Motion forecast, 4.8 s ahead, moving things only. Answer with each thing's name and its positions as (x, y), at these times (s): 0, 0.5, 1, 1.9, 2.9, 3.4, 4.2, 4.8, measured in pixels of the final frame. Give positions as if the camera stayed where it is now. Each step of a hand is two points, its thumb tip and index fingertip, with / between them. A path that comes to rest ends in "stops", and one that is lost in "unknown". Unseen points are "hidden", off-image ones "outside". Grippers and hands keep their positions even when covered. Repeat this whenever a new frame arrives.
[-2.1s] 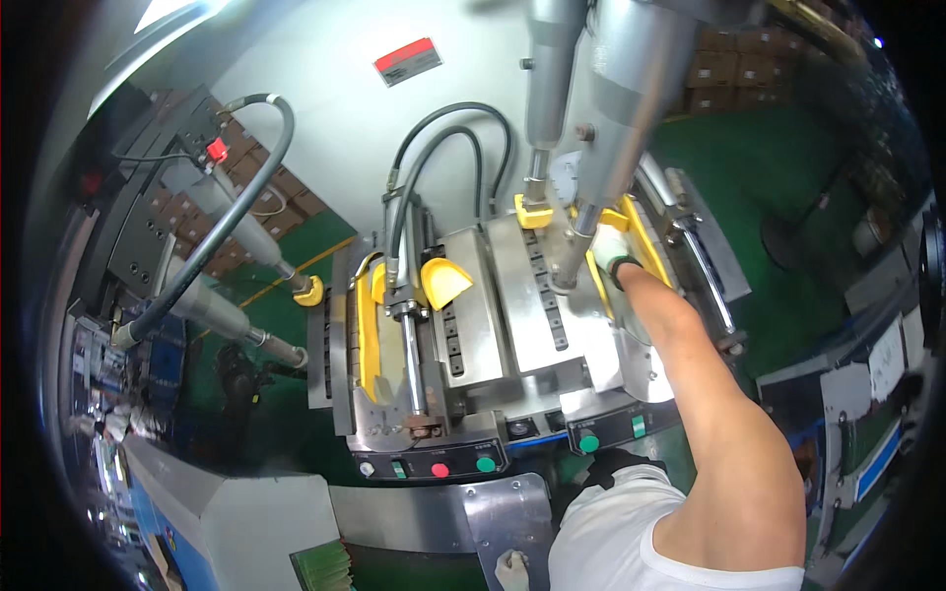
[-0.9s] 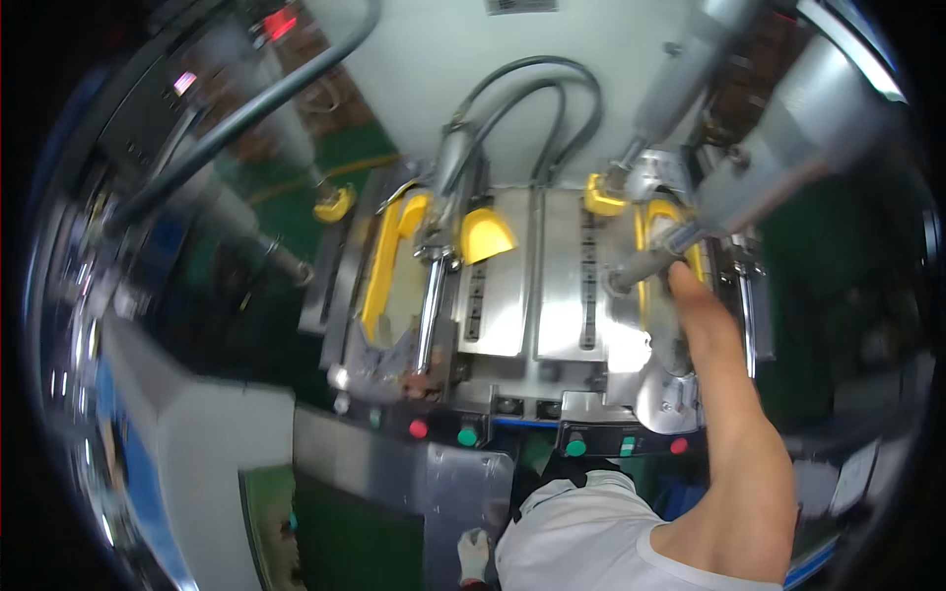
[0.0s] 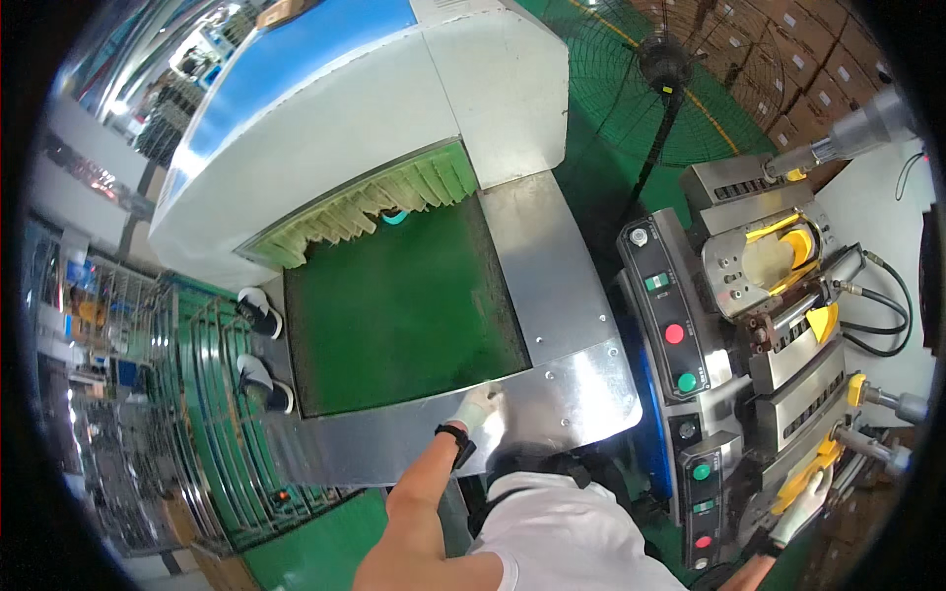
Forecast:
black sneaker with teal and yellow sole: (395, 216) (416, 236) (438, 256) (723, 439) (693, 453) (680, 454) (700, 419) (786, 275)
left hand: (501, 395)/(498, 388) (420, 204)/(411, 184) (443, 266)/(431, 251) (692, 445)/(691, 384) (666, 411)/(680, 429) (653, 402)/(665, 404) (669, 395)/(674, 386) (600, 377)/(599, 347)
right hand: (820, 473)/(826, 465) (651, 523)/(663, 516) (613, 523)/(620, 521) (713, 441)/(711, 425) (723, 444)/(709, 428) (679, 438)/(689, 434) (690, 449)/(713, 413) (799, 261)/(794, 278)

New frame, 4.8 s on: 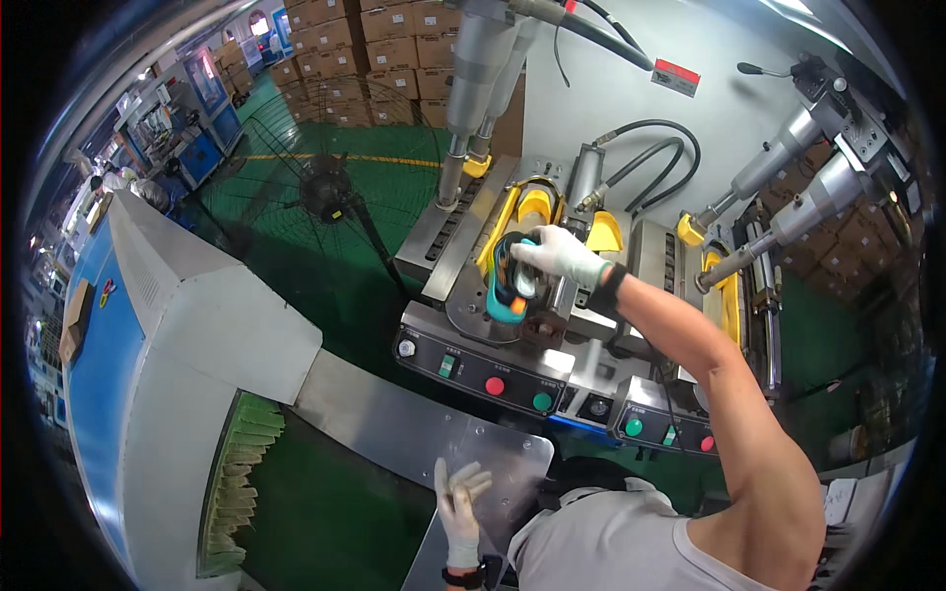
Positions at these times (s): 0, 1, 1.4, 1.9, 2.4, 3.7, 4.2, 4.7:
black sneaker with teal and yellow sole: (511, 276) (517, 253) (535, 220) (526, 227) stops
left hand: (459, 485)/(444, 461) (471, 515)/(458, 516) (472, 514)/(454, 512) (475, 523)/(458, 522) (432, 455)/(411, 438) unknown
right hand: (514, 251)/(530, 259) (506, 238)/(518, 231) (501, 247)/(510, 223) (508, 254)/(509, 246) (498, 223)/(502, 211) (444, 95)/(452, 84) (445, 90)/(449, 84) (458, 85)/(468, 71)

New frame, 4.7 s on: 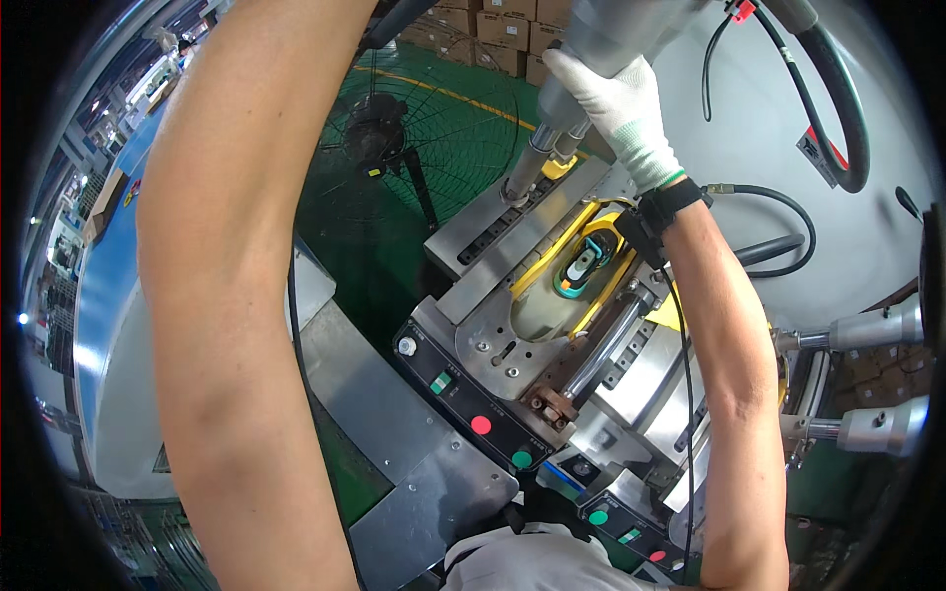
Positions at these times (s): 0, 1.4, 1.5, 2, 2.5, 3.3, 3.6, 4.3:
left hand: outside outside outside (405, 503)/(410, 491) (404, 529)/(406, 525) (426, 523)/(425, 516) (430, 516)/(428, 510) (423, 534)/(422, 527)
right hand: (546, 63)/(571, 45) (544, 58)/(565, 41) (544, 51)/(568, 29) (497, 475)/(520, 432) (496, 487)/(508, 456) (566, 557)/(576, 545) (566, 574)/(563, 576) (567, 541)/(564, 545)

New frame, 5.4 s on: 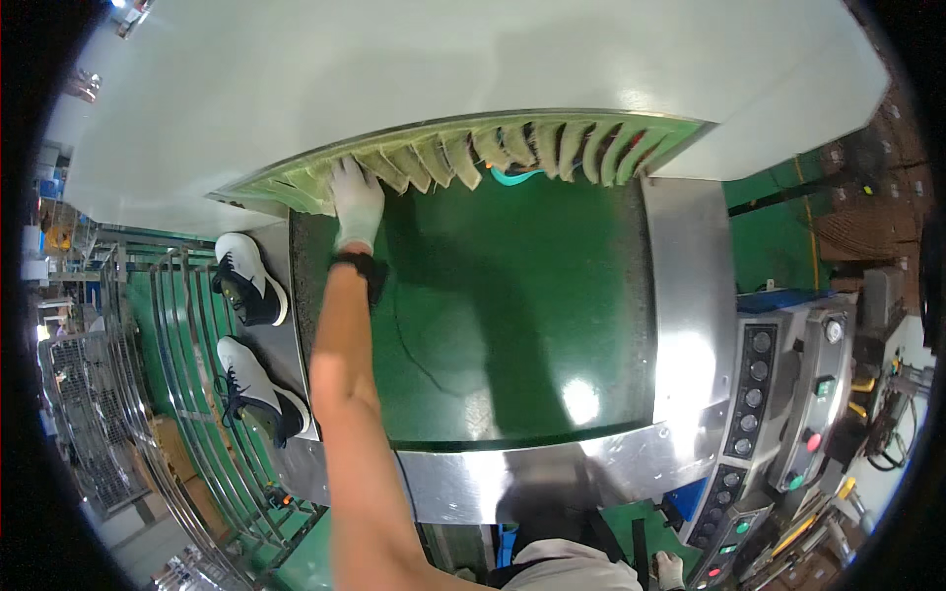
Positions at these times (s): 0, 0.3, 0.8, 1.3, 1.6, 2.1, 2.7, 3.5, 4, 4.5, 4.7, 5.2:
black sneaker with teal and yellow sole: hidden hidden hidden (318, 202) (333, 199) (529, 384) (621, 433) (753, 589) (798, 527) (787, 499) (784, 503) (811, 528)
left hand: (365, 182)/(350, 162) (360, 181)/(358, 174) (346, 199)/(339, 181) (358, 172)/(359, 146) (384, 206)/(378, 182) (522, 410)/(521, 390) (622, 442)/(627, 422) outside unknown
right hand: (659, 555)/(659, 556) (663, 557)/(661, 561) (657, 554)/(651, 556) (653, 567)/(647, 568) (640, 563)/(637, 563) (655, 507)/(656, 494) (686, 547)/(691, 519) outside/(726, 578) (799, 527)/(797, 523) (794, 492)/(791, 497) (788, 498)/(789, 496) unknown

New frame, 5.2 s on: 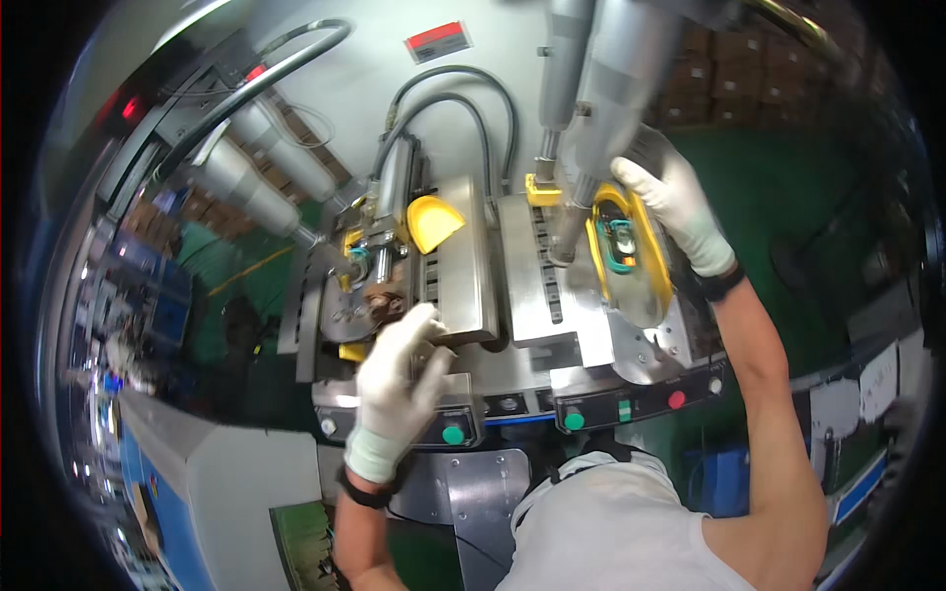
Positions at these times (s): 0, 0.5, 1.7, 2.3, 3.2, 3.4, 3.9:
left hand: (438, 351)/(432, 308) (502, 43)/outside (532, 31)/outside (464, 266)/(463, 203) (504, 506)/(506, 506) (512, 497)/(514, 497) (516, 492)/(519, 495)
right hand: (615, 162)/(616, 134) (575, 141)/(581, 105) (556, 103)/(569, 90) (585, 96)/(600, 85) (580, 467)/(576, 432) (645, 468)/(650, 445) unknown

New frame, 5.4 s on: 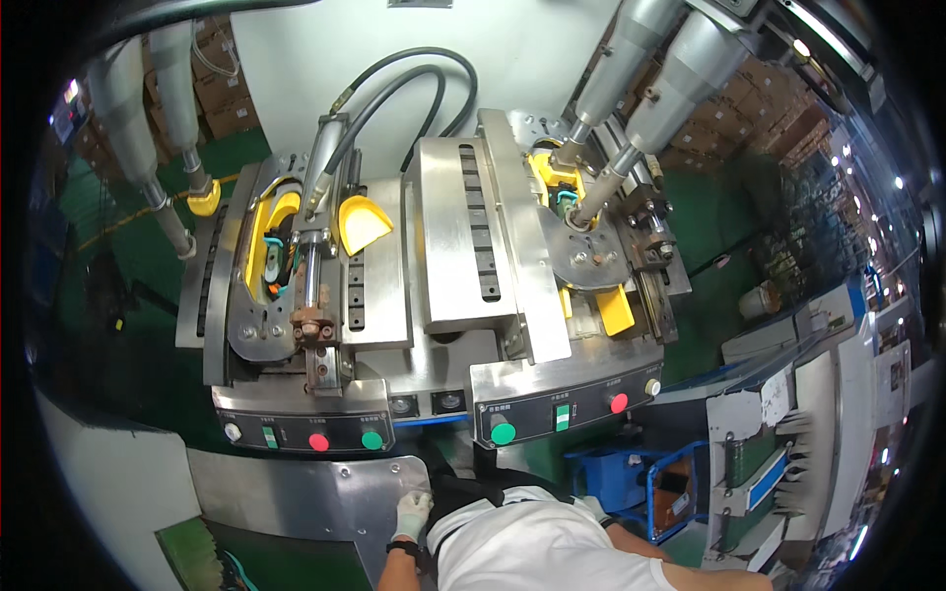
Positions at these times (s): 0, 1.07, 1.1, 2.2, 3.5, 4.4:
black sneaker with teal and yellow sole: (276, 259) (276, 259) (276, 259) (276, 259) (282, 246) (361, 535)
black sneaker with teal and yellow sole: (234, 570) (234, 570) (234, 570) (321, 572) (524, 376) (327, 221)
left hand: (427, 495)/(426, 499) (455, 546)/(453, 547) (452, 545)/(450, 546) (321, 579)/(319, 584) (280, 237)/(260, 225) (366, 545)/(348, 547)
right hand: (570, 500)/(569, 501) (549, 444)/(555, 447) (546, 442)/(551, 445) (441, 506)/(439, 490) (570, 407)/(532, 363) (316, 210)/(316, 211)

